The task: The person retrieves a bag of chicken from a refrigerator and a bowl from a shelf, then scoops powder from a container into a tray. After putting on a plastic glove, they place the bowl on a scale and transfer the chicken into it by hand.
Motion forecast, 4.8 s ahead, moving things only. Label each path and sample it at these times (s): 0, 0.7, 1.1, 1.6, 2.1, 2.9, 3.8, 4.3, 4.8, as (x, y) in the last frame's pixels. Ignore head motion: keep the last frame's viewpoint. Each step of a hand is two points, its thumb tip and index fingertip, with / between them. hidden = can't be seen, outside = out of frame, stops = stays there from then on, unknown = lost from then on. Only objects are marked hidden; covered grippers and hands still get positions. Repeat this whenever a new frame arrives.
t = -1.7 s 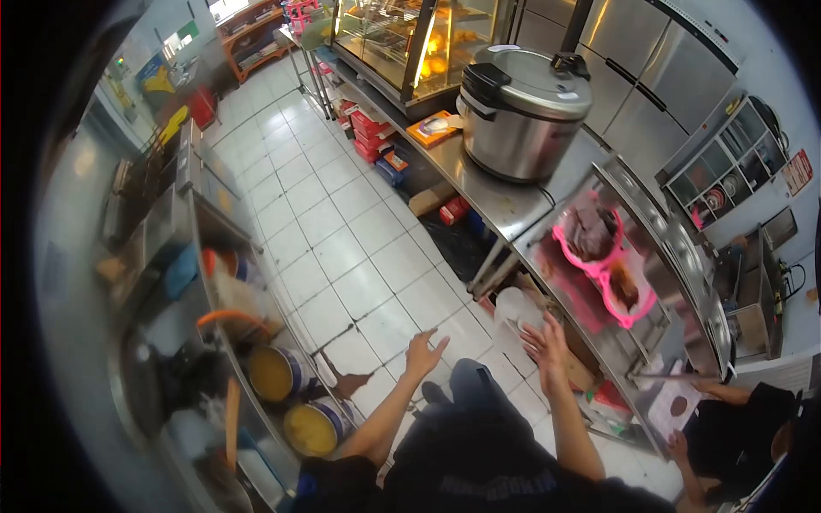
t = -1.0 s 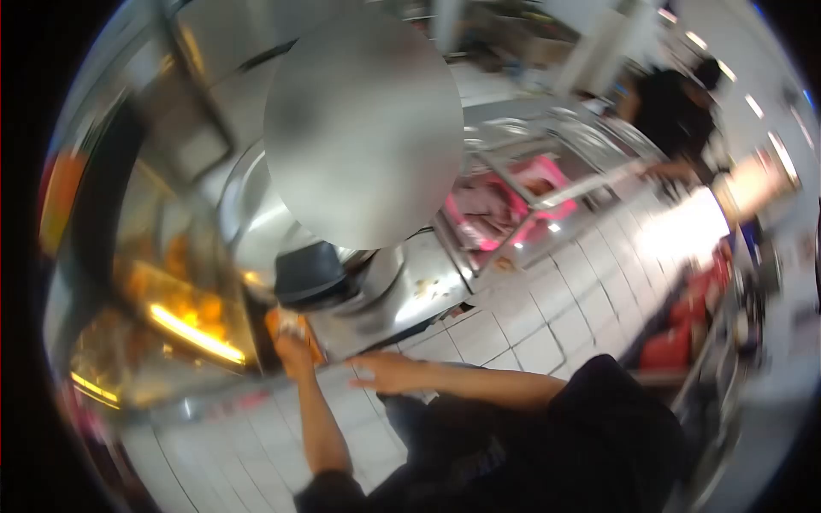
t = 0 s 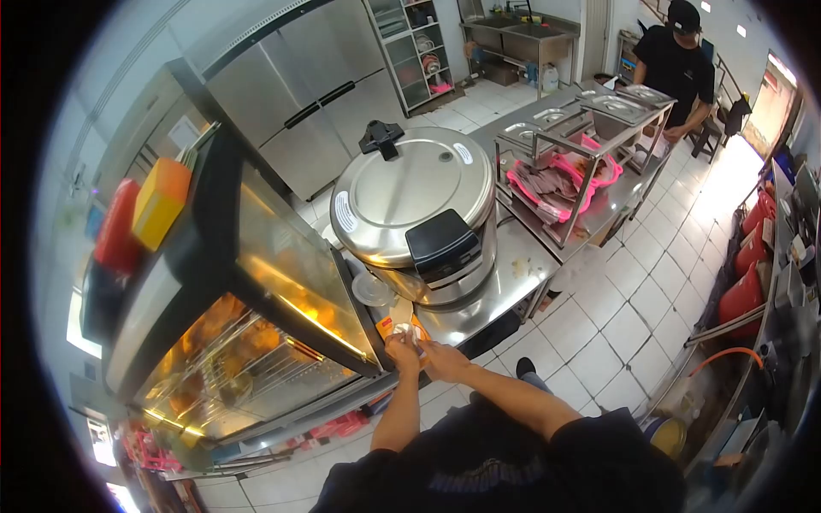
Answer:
left hand: (408, 333)/(403, 332) (406, 332)/(401, 327) (402, 336)/(402, 330) (424, 361)/(415, 360) (426, 361)/(417, 362) (415, 352)/(405, 350) (411, 335)/(412, 348) (406, 334)/(411, 342) (406, 337)/(405, 338)
right hand: (429, 364)/(419, 342) (431, 361)/(417, 339) (427, 357)/(418, 342) (405, 350)/(403, 335) (402, 336)/(405, 334) (410, 327)/(411, 328) (411, 320)/(412, 321) (412, 319)/(413, 321) (417, 322)/(418, 324)

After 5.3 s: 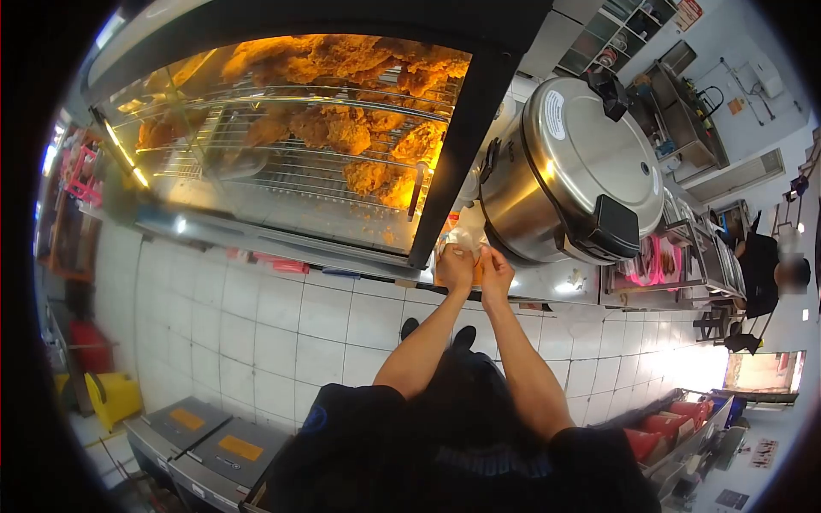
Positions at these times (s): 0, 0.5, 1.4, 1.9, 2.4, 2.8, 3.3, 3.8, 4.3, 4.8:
left hand: (465, 248)/(459, 248) (461, 245)/(459, 243) (466, 254)/(461, 247) (484, 248)/(467, 236) (551, 314)/(562, 316) (654, 380)/(649, 379) (671, 408)/(668, 406) (697, 397)/(694, 392) (699, 397)/(704, 389) (710, 410)/(714, 407)
right hand: (485, 248)/(482, 245) (505, 261)/(501, 259) (493, 249)/(487, 251) (552, 297)/(545, 295) (637, 363)/(626, 349) (646, 414)/(642, 408) (675, 413)/(673, 414) (697, 397)/(697, 400) (699, 417)/(697, 423) (710, 420)/(711, 423)

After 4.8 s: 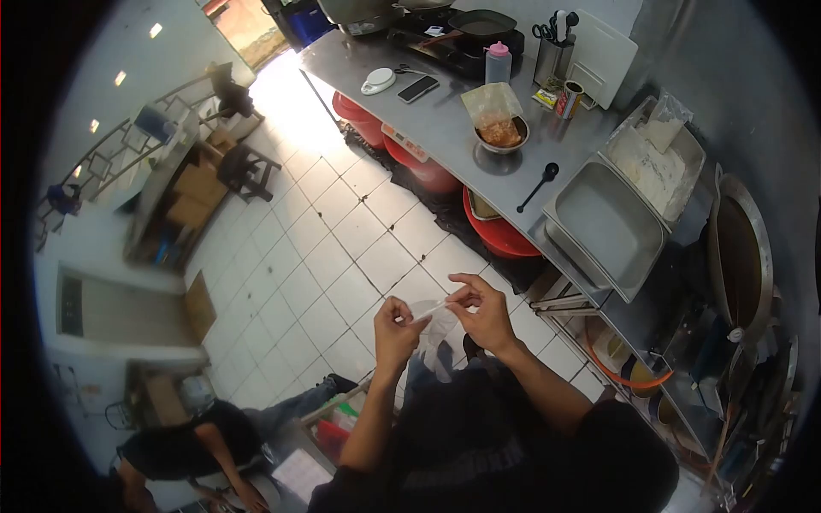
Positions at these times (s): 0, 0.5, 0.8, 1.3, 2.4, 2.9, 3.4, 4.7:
white digital kitchen scale: (378, 81) (378, 81) (378, 81) (378, 81) (378, 81) (378, 81) (378, 81) (453, 123)
left hand: (424, 313)/(407, 313) (411, 189)/(406, 174) (402, 152)/(397, 138) (390, 129)/(388, 125) (426, 110)/(421, 106) (434, 100)/(426, 98) (408, 93)/(401, 90) (462, 129)/(452, 105)
right hand: (449, 303)/(450, 281) (454, 197)/(460, 182) (407, 157)/(400, 151) (370, 162)/(370, 149) (429, 108)/(426, 112) (451, 44)/(425, 52) (428, 39)/(432, 43) (500, 108)/(508, 112)

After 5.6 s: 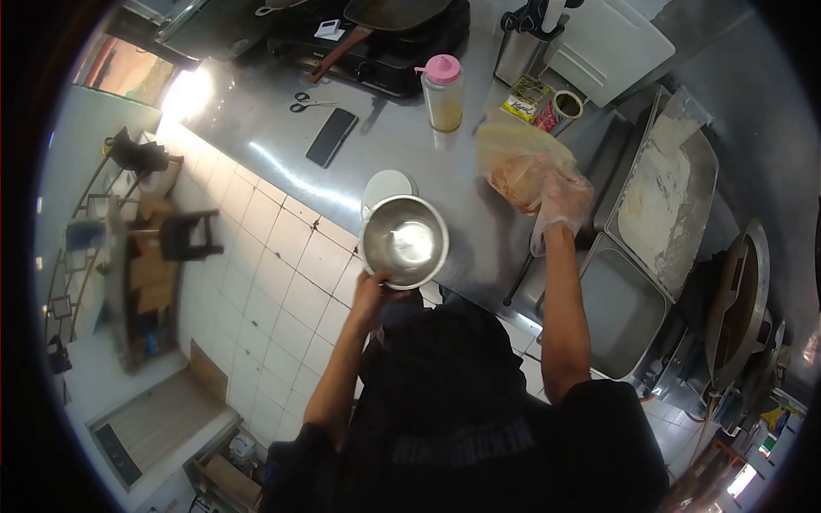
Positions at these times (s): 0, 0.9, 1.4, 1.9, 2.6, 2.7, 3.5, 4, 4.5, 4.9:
stainless steel bowl: (404, 241) (379, 184) (449, 180) (428, 191) (396, 204) (390, 206) (378, 185) stops
plastic bag of chicken: (523, 169) (487, 179) stops
left hand: (386, 271)/(390, 267) (360, 193)/(367, 182) (372, 226)/(356, 200) (369, 223)/(353, 198) (377, 308)/(365, 308) (380, 315)/(366, 317) (309, 208)/(300, 197) (323, 181)/(316, 167) (358, 264)/(354, 264) (367, 300)/(365, 302)
right hand: (538, 158)/(547, 159) (403, 191)/(427, 175) (454, 198)/(472, 181) (444, 192)/(454, 177) (415, 186)/(423, 174) (407, 185)/(412, 177) (418, 236)/(431, 218) (425, 236)/(439, 220) (426, 233)/(440, 220) (429, 231)/(445, 223)

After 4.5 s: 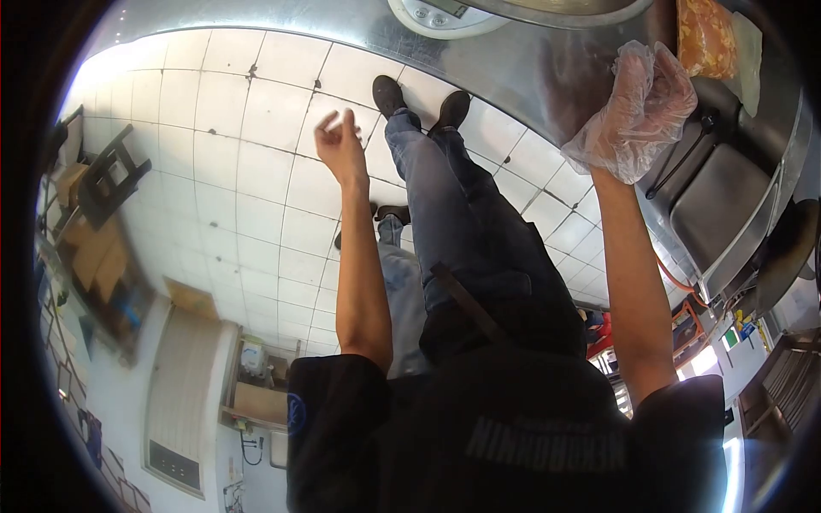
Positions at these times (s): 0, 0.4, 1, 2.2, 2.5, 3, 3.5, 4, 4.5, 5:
plastic bag of chicken: (713, 42) (713, 42) (713, 42) (660, 33) (627, 100) (563, 159) (567, 123) (651, 89) hidden hidden
left hand: (349, 109)/(338, 111) (365, 161)/(359, 162) (356, 178)/(343, 168) unknown
right hand: (591, 60)/(616, 39) (599, 58)/(641, 55) (736, 69)/(766, 64) unknown

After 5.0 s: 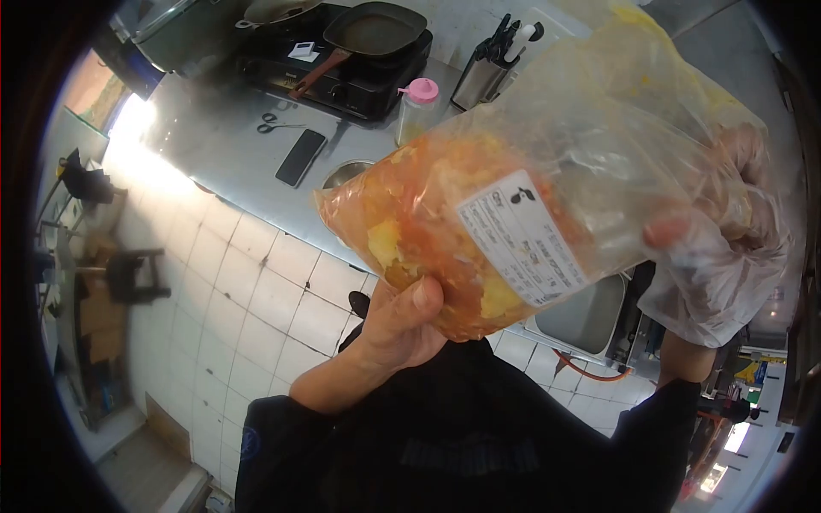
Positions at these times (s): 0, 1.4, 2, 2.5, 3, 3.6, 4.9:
plastic bag of chicken: (494, 218) (511, 236) (468, 229) (467, 236) (473, 234) (477, 245) (477, 243)
left hand: (398, 294)/(454, 213) (476, 231)/(476, 218) (448, 242)/(439, 218) (451, 245)/(445, 215) (445, 238)/(446, 223) (452, 235)/(457, 226) (423, 245)/(447, 235)
right hand: (727, 186)/(712, 199) (527, 226)/(522, 226) (503, 202)/(503, 190) (502, 224)/(503, 220) (489, 218)/(487, 216) (477, 250)/(472, 239) (487, 245)/(489, 234)

